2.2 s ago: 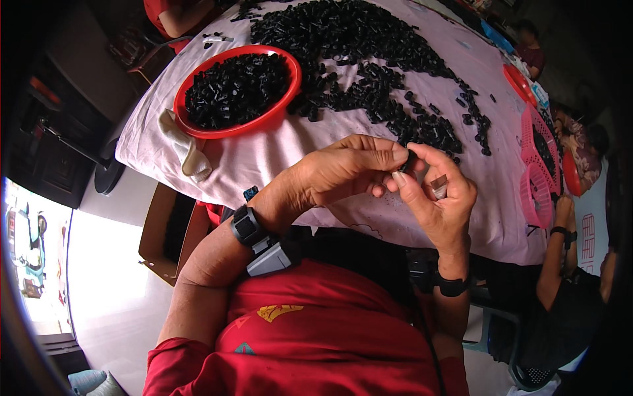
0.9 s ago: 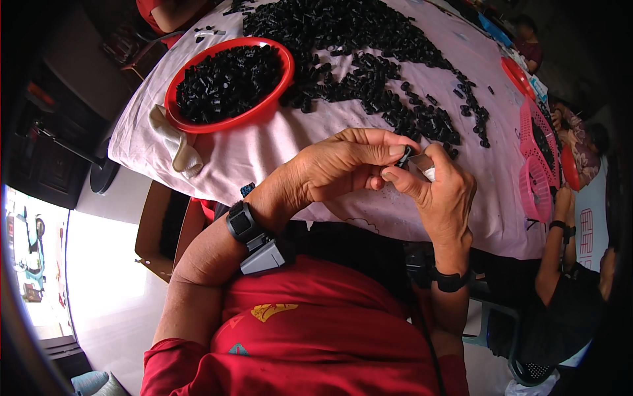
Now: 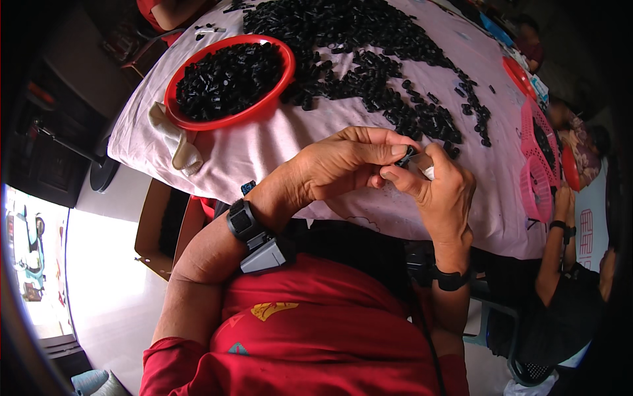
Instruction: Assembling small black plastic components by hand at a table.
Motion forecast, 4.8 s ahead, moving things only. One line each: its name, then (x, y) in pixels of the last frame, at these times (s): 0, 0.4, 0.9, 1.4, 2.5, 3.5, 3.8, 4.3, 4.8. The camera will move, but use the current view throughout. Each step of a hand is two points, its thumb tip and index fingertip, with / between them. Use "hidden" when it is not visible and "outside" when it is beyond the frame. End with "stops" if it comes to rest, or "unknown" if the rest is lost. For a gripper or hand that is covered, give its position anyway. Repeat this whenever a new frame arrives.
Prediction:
small black plastic component: (405, 156) (400, 154) (406, 141) (405, 152) stops
small metal blade with white wrapped handle: (426, 167) (437, 177) (438, 176) (429, 167) (426, 166) stops
left hand: (399, 148)/(416, 149) (395, 140)/(407, 143) (394, 134)/(408, 134) (398, 143)/(413, 145) (400, 148)/(417, 151) (399, 148)/(417, 149) unknown
right hand: (383, 175)/(423, 166) (405, 162)/(415, 142) (404, 155)/(416, 150) (388, 167)/(420, 162) (384, 172)/(420, 164) (386, 171)/(421, 165) (384, 171)/(420, 165) stops

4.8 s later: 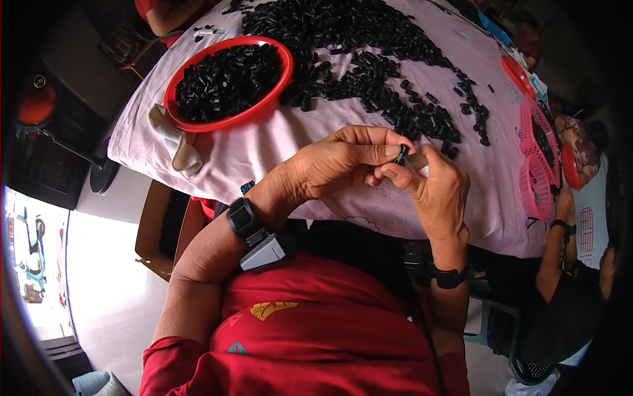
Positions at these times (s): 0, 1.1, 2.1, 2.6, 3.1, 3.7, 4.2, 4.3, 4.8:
small black plastic component: (402, 154) (403, 153) (402, 140) (404, 152) stops
small metal blade with white wrapped handle: (421, 166) (423, 168) (435, 174) (429, 166) (426, 167) (421, 169) (425, 167) (425, 167) (438, 171)
left hand: (395, 148)/(411, 152) (396, 146)/(412, 150) (395, 132)/(410, 139) (399, 144)/(413, 149) stops
right hand: (384, 169)/(415, 166) (385, 167)/(415, 163) (400, 158)/(418, 159) (388, 170)/(423, 163) (386, 171)/(421, 163) (383, 172)/(417, 169) (385, 174)/(423, 169) (384, 174)/(422, 169) (397, 163)/(420, 160)

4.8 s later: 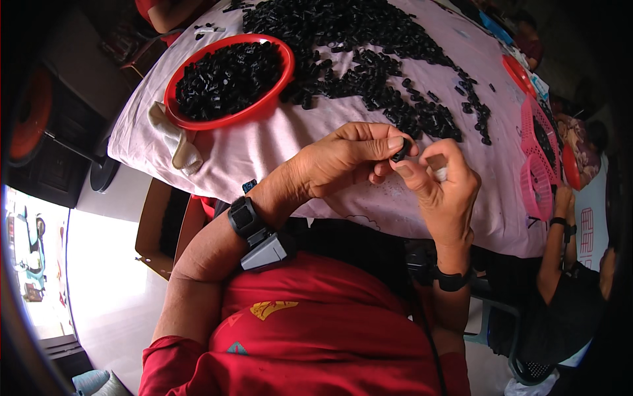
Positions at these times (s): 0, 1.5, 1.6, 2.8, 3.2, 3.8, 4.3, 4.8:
small metal blade with white wrapped handle: (438, 169) (439, 182) (439, 183) (427, 165) stops
left hand: (398, 141)/(411, 151) (392, 127)/(410, 128) (391, 128)/(410, 128) (398, 139)/(415, 142) stops
right hand: (397, 161)/(420, 158) (404, 158)/(413, 138) (404, 158)/(413, 138) (386, 166)/(419, 162) (382, 170)/(420, 163) stops

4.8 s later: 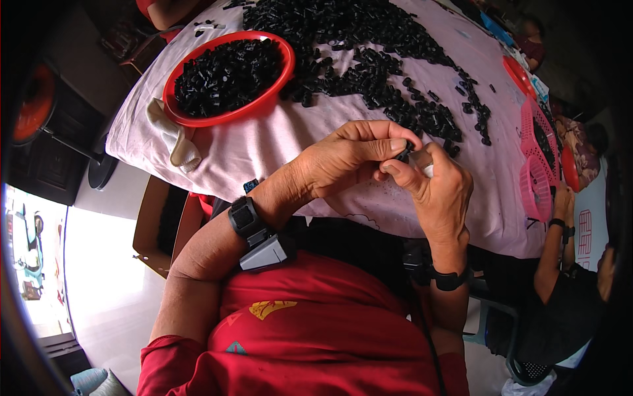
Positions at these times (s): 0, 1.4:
small metal blade with white wrapped handle: (425, 165) (446, 172)
right hand: (382, 168)/(421, 166) (416, 150)/(410, 143)

